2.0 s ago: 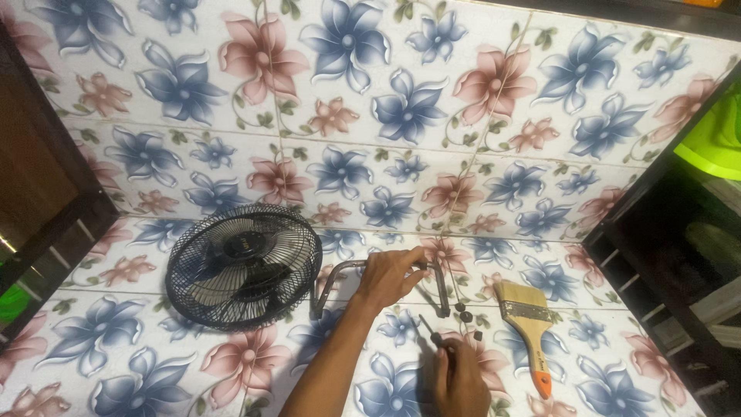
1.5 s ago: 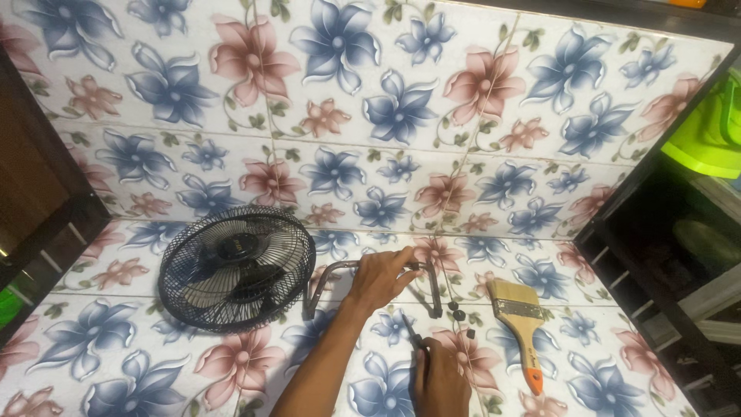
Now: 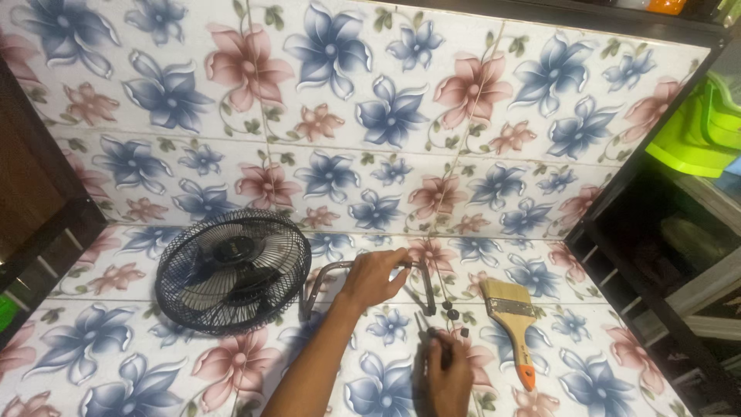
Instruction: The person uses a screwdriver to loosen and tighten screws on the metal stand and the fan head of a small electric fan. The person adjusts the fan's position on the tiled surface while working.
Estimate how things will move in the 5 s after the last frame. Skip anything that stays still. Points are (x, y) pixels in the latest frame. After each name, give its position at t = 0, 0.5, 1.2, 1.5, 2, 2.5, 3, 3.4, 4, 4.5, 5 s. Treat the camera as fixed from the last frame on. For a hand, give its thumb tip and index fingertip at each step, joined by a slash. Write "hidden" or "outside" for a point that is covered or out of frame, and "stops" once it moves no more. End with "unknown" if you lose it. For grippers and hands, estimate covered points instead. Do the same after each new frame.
black-handled screwdriver: (434, 334) (431, 294) (419, 283) (421, 287) (422, 283) (426, 306) (411, 360) (403, 354) (421, 366) (421, 370) (409, 351)
small black rubber foot: (408, 265) (407, 264) (407, 265) (406, 265) (405, 265) (405, 265) (408, 269) (429, 309) hidden hidden (453, 329)
left hand: (407, 272)/(407, 261) (408, 270)/(407, 256) (407, 271)/(405, 258) (408, 272)/(405, 260) (409, 270)/(405, 259) (408, 272)/(404, 261) (413, 276)/(408, 263) (435, 303)/(442, 292) (447, 331)/(455, 326) (453, 324)/(453, 327) (365, 303)/(369, 292)
right hand: (433, 338)/(433, 332) (427, 298)/(432, 293) (421, 291)/(422, 285) (426, 292)/(442, 266) (427, 290)/(444, 257) (425, 322)/(429, 310) (411, 369)/(412, 359) (399, 377)/(401, 354) (398, 376)/(405, 347) stops

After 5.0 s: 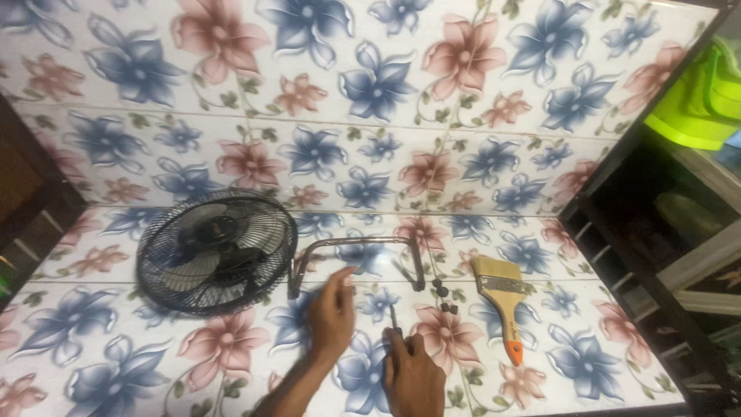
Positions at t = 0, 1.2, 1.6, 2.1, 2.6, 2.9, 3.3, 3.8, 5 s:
black-handled screwdriver: (396, 329) (390, 327) (391, 326) (389, 327) (388, 325) (389, 324) (391, 326) (356, 332) (346, 324)
left hand: (351, 283)/(356, 272) (295, 313)/(285, 298) (297, 311)/(287, 297) (305, 312)/(293, 304) (331, 304)/(317, 296) (336, 307)/(321, 301) (335, 310)/(326, 301) (330, 313)/(328, 300) (317, 304)/(323, 298)
right hand: (388, 357)/(388, 326) (384, 356)/(382, 330) (385, 354)/(383, 333) (383, 355)/(381, 333) (381, 355)/(380, 330) (384, 353)/(382, 330) (388, 348)/(396, 319) (356, 340)/(362, 333) (347, 323)/(350, 326)

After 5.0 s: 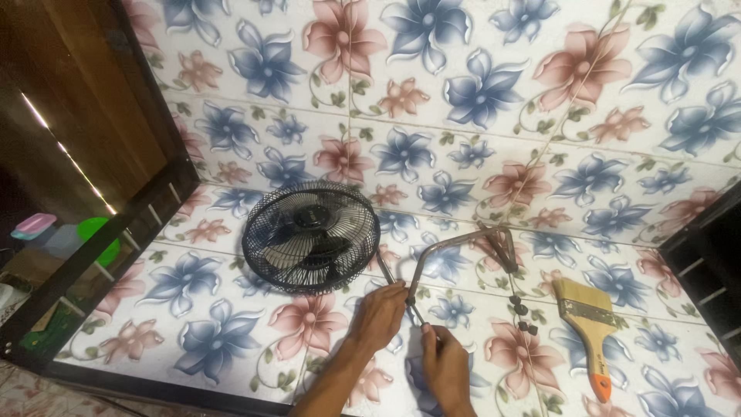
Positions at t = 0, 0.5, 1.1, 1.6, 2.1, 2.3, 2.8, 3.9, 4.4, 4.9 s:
black-handled screwdriver: (425, 327) (427, 326) (424, 320) (421, 318) (420, 320) (421, 319) (420, 318) (473, 335) (471, 345) (472, 346)
left hand: (400, 302)/(406, 297) (408, 307)/(406, 295) (406, 307)/(405, 291) (406, 306)/(406, 292) (404, 305)/(404, 289) (405, 304)/(405, 286) (406, 303)/(404, 284) (400, 296)/(397, 279) (393, 292)/(393, 274) (395, 295)/(391, 271)
right hand: (428, 326)/(428, 330) (425, 334)/(433, 327) (424, 319)/(427, 330) (420, 315)/(414, 325) (417, 323)/(421, 310) (422, 329)/(425, 319) (420, 326)/(424, 318) (471, 338)/(472, 334) (467, 351)/(471, 346) (466, 350)/(471, 348)

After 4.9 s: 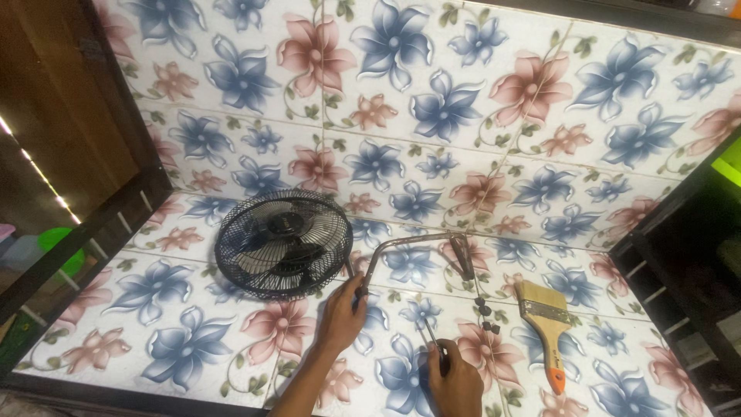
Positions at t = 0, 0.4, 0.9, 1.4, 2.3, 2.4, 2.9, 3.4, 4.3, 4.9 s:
black-handled screwdriver: (437, 343) (437, 343) (431, 342) (385, 318) stops
left hand: (364, 297)/(360, 274) (363, 295)/(361, 275) (365, 297)/(364, 276) (366, 297)/(366, 277) (366, 294)/(369, 281) stops
right hand: (431, 346)/(436, 345) (432, 346)/(437, 346) (422, 344)/(436, 337) (386, 326)/(390, 319) (382, 324)/(388, 319) (384, 320)/(388, 317) (390, 320)/(384, 328) (381, 320)/(384, 324) (380, 319)/(388, 319) (390, 312)/(378, 323)

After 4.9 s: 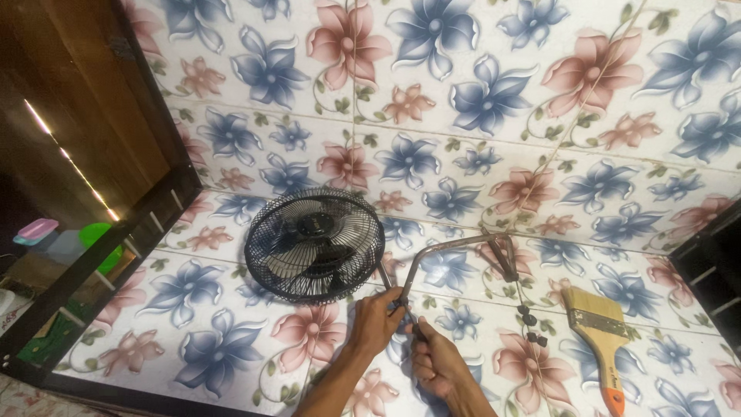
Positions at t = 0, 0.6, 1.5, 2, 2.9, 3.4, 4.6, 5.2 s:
bent metal fan stand: (454, 243) (451, 243) (454, 244) (447, 238) (456, 226) (460, 227) (509, 255) (538, 282)
black-handled screwdriver: (416, 328) (410, 319) (410, 324) (480, 368) (462, 354) (502, 354) (482, 342) hidden
left hand: (404, 309)/(404, 293) (401, 306)/(402, 289) (401, 306)/(401, 287) (391, 294)/(388, 275) (440, 308)/(425, 273) (366, 343)/(373, 334) (508, 260)/(508, 258) (528, 282)/(531, 279)
right hand: (423, 320)/(411, 332) (409, 324)/(410, 324) (417, 319)/(405, 330) (475, 367)/(476, 361) (458, 356)/(462, 354) (492, 361)/(503, 349) (475, 354)/(485, 342) (483, 356)/(494, 341)

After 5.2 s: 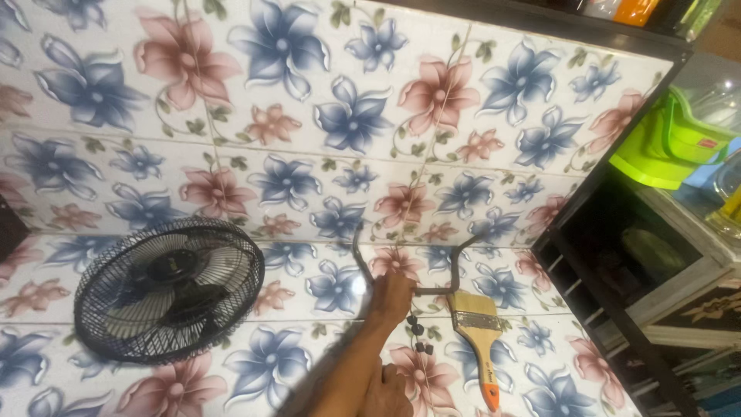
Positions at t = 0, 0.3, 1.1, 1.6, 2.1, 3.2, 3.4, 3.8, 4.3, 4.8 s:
black fan head with wire cage: (169, 291) (169, 291) (169, 291) (169, 291) (169, 291) (180, 297) (202, 306) (255, 331) (268, 321) (269, 317)
bent metal fan stand: (419, 290) (440, 289) (428, 297) stops
black-handled screwdriver: hidden hidden (379, 354) (438, 367) stops
left hand: (411, 291)/(414, 287) (433, 292)/(440, 282) (207, 387)/(213, 373) (200, 392)/(201, 387) (206, 388)/(207, 381) (144, 315)/(159, 320) (145, 320)/(160, 326) (185, 313)/(199, 325) (224, 356)/(189, 339) (265, 368)/(186, 340)
right hand: (375, 373)/(385, 354) (384, 372)/(394, 353) (372, 378)/(383, 353) (434, 377)/(445, 363) (430, 370)/(451, 355) (426, 361)/(447, 352) (423, 360)/(446, 351) (427, 360)/(449, 351) (429, 361)/(448, 354) (356, 384)/(359, 373)

